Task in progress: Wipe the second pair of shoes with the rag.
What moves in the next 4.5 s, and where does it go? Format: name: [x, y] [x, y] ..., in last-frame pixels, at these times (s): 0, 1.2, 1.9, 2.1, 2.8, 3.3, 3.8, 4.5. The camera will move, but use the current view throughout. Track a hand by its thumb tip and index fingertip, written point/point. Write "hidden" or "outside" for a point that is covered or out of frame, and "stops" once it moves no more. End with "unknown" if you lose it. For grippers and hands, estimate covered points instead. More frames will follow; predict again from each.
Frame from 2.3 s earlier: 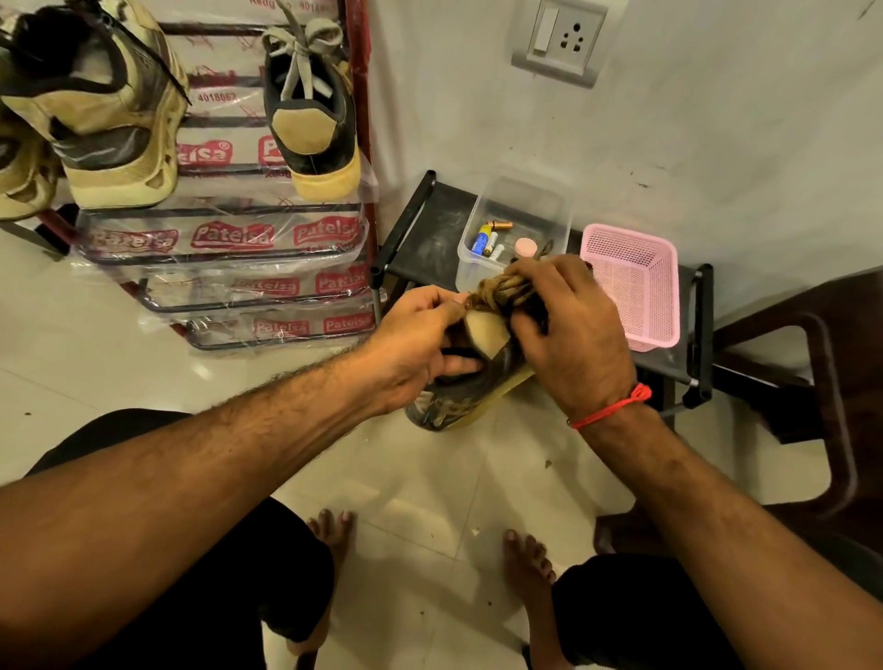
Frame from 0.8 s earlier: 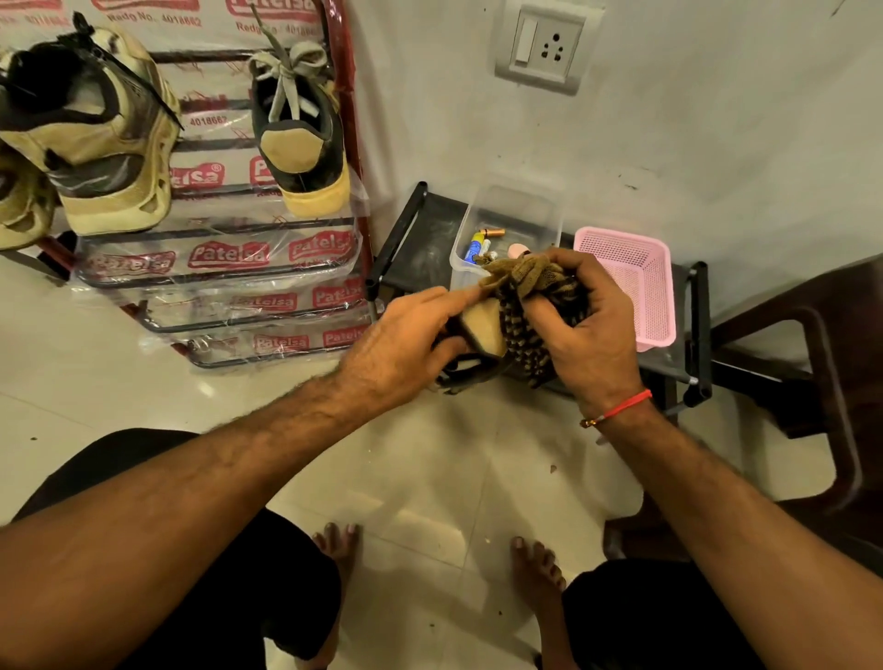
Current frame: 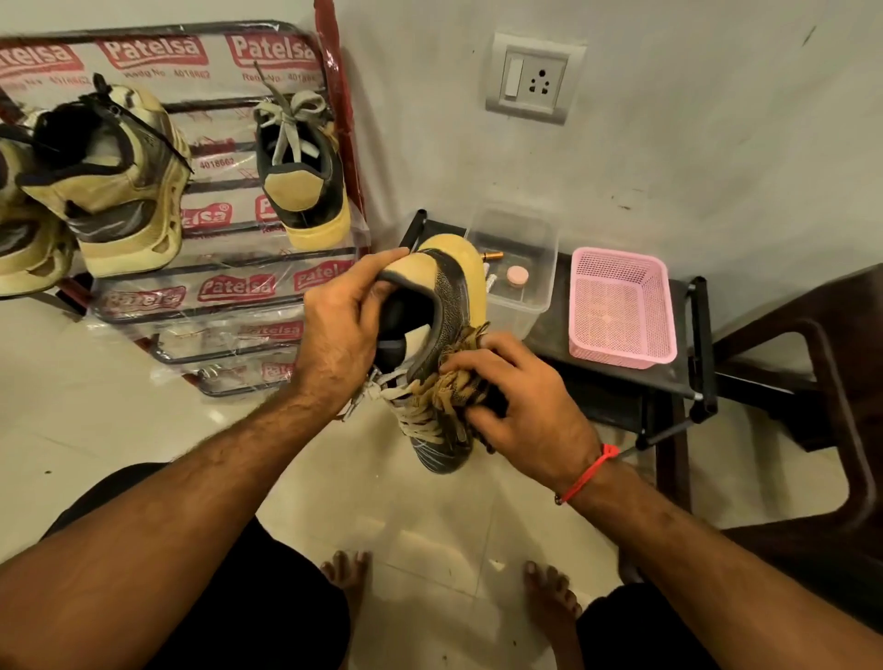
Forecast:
dark grey sneaker with yellow sole: [433, 348] [451, 376] [440, 392] [444, 391] [451, 403] [443, 403] [448, 391] [446, 370]
brown checked rag: [464, 387] [499, 328] [488, 342] [482, 350] [521, 315] [481, 343] [515, 319] [494, 331]
left hand: [387, 280]/[400, 245] [424, 304]/[443, 272] [408, 292]/[425, 266] [410, 290]/[425, 265] [446, 331]/[460, 302] [445, 335]/[455, 301] [437, 323]/[451, 291] [399, 285]/[411, 250]
right hand: [468, 390]/[455, 350] [511, 330]/[506, 292] [485, 355]/[484, 329] [483, 354]/[476, 322] [516, 313]/[507, 284] [494, 344]/[482, 309] [507, 331]/[499, 297] [496, 341]/[489, 308]

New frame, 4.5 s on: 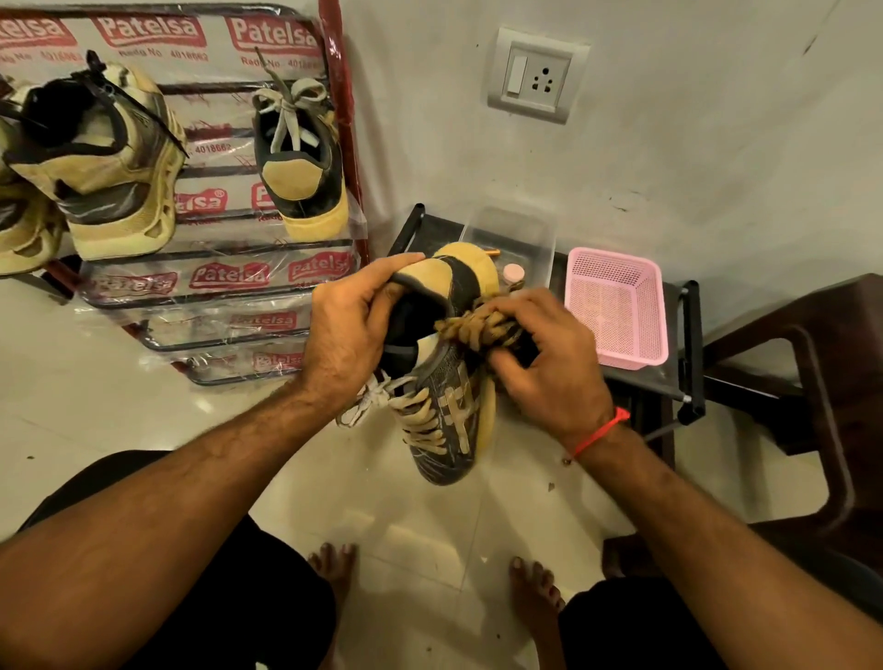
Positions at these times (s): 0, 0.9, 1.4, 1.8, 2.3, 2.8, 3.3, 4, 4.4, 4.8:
dark grey sneaker with yellow sole: [441, 366] [433, 414] [446, 418] [450, 425] [439, 437] [430, 477] [424, 487] [440, 395] [407, 363] [405, 379]
brown checked rag: [491, 329] [438, 400] [491, 336] [464, 350] [472, 375] [461, 414] [471, 421] [536, 341] [404, 404] [412, 388]
left hand: [397, 280]/[411, 245] [385, 281]/[399, 270] [401, 292]/[416, 279] [402, 295]/[415, 284] [416, 309]/[429, 303] [435, 340]/[444, 334] [444, 345]/[449, 319] [444, 329]/[442, 338] [385, 275]/[403, 270] [395, 282]/[415, 294]
right hand: [493, 339]/[486, 305] [454, 392]/[440, 355] [493, 345]/[483, 309] [472, 360]/[458, 324] [481, 386]/[446, 345] [445, 443]/[426, 375] [459, 442]/[445, 405] [508, 328]/[509, 312] [422, 419]/[399, 367] [438, 398]/[411, 355]

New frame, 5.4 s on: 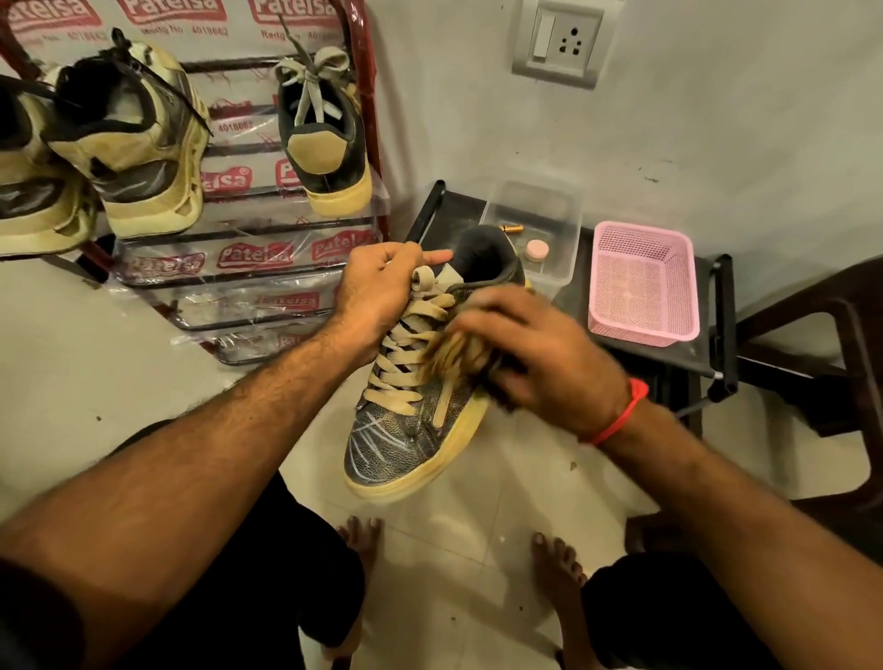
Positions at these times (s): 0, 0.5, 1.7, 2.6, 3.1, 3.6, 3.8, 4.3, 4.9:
dark grey sneaker with yellow sole: [430, 362] [430, 361] [427, 357] [432, 362] [425, 359] [429, 368] [420, 353] [421, 359] [417, 376]
brown checked rag: [466, 356] [455, 360] [471, 356] [549, 286] [466, 321] [490, 309] [427, 388] [412, 403] [451, 320]
left hand: [419, 260]/[438, 282] [416, 255]/[439, 272] [406, 253]/[420, 282] [418, 255]/[426, 282] [403, 253]/[425, 266] [422, 260]/[435, 287] [401, 260]/[421, 279] [411, 260]/[428, 283] [411, 260]/[429, 278]
right hand: [473, 357]/[454, 317] [476, 350]/[454, 304] [457, 388]/[439, 349] [548, 296]/[531, 256] [466, 345]/[481, 272] [500, 323]/[498, 282] [432, 411]/[411, 381] [446, 407]/[425, 381] [454, 355]/[454, 290]

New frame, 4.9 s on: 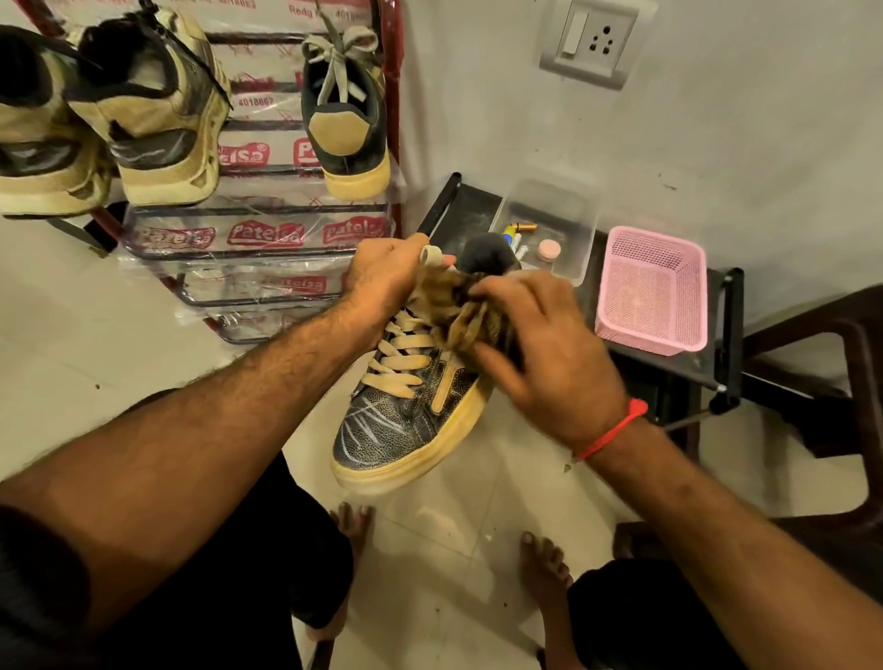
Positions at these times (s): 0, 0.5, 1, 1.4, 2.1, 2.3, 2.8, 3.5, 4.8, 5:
dark grey sneaker with yellow sole: [424, 366] [430, 359] [426, 347] [428, 363] [419, 382] [434, 371] [422, 354] [533, 372] [504, 371] [519, 397]
brown checked rag: [464, 311] [489, 303] [489, 314] [481, 316] [451, 334] [510, 286] [463, 362] [572, 347] [538, 336] [537, 361]
left hand: [425, 249]/[443, 268] [419, 251]/[437, 265] [404, 245]/[423, 255] [427, 253]/[440, 272] [441, 271]/[457, 289] [441, 266]/[452, 280] [416, 254]/[441, 262] [509, 366]/[484, 342] [511, 312]/[489, 297] [512, 352]/[507, 303]
right hand: [464, 347]/[468, 281] [506, 321]/[488, 293] [491, 344]/[471, 320] [482, 351]/[462, 331] [462, 362]/[443, 344] [532, 304]/[518, 284] [465, 369]/[443, 346] [557, 354]/[545, 325] [508, 355]/[520, 291] [506, 372]/[506, 312]

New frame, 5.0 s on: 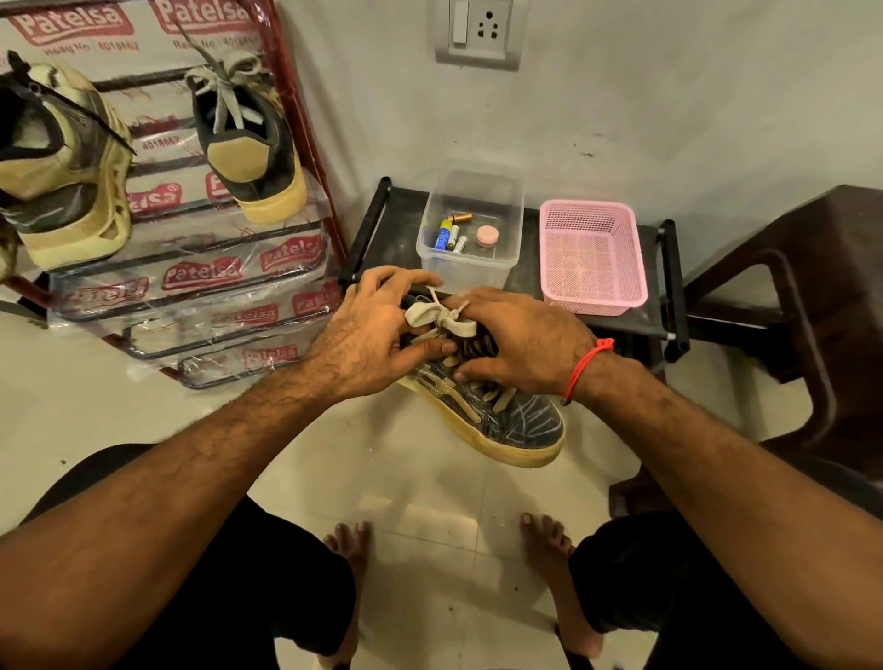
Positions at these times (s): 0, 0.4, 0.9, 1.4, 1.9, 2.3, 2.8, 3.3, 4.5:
dark grey sneaker with yellow sole: [466, 384] [465, 389] [438, 350] [436, 355] [443, 360] [452, 332] [453, 320] [449, 336] [449, 332]
brown checked rag: [476, 345] [486, 336] [516, 291] [497, 294] [490, 295] [435, 327] [420, 338] [447, 290] [460, 282]
left hand: [450, 341]/[440, 296] [453, 344]/[455, 313] [419, 284]/[414, 312] [426, 297]/[423, 328] [441, 314]/[450, 328] [405, 277]/[426, 286] [412, 270]/[426, 287] [411, 267]/[427, 293] [410, 266]/[422, 286]
right hand: [448, 363]/[439, 305] [452, 354]/[443, 316] [490, 271]/[488, 252] [471, 298]/[475, 267] [464, 300]/[469, 272] [426, 354]/[419, 297] [431, 345]/[419, 313] [463, 306]/[456, 276] [476, 299]/[464, 253]

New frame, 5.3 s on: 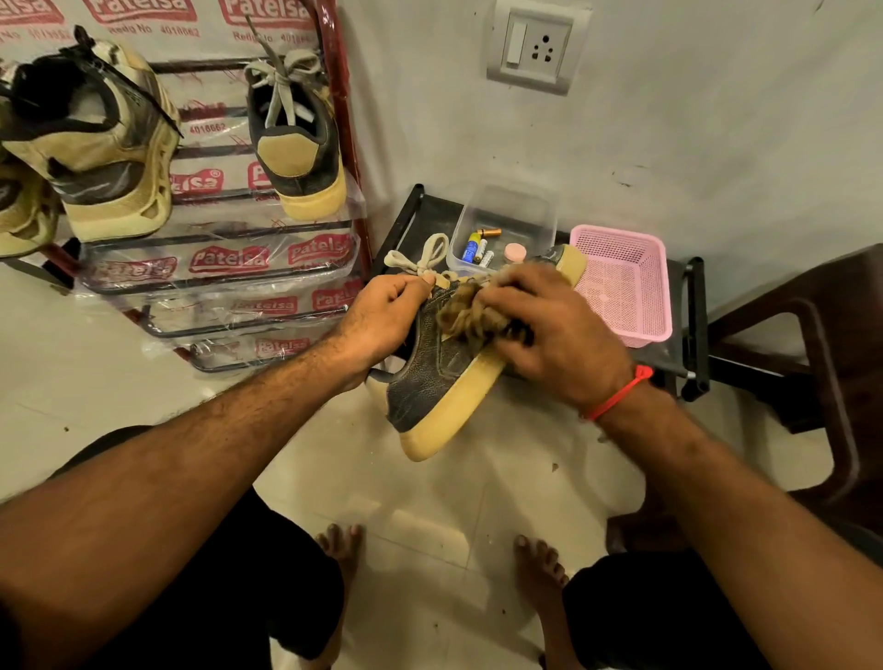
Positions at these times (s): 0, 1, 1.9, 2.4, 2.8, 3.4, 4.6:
dark grey sneaker with yellow sole: [469, 345] [472, 340] [477, 329] [458, 386] [473, 385] [482, 377] [447, 372]
brown checked rag: [480, 316] [540, 288] [422, 392] [512, 335] [531, 331] [562, 319] [485, 359]
left hand: [435, 269]/[436, 310] [443, 263]/[439, 302] [437, 266]/[428, 309] [467, 304]/[457, 333] [494, 327]/[489, 337] [503, 328]/[502, 353] [449, 323]/[453, 343]
right hand: [489, 330]/[478, 299] [537, 297]/[534, 275] [441, 383]/[423, 356] [492, 377]/[488, 300] [501, 372]/[499, 312] [536, 358]/[521, 305] [482, 359]/[470, 348]

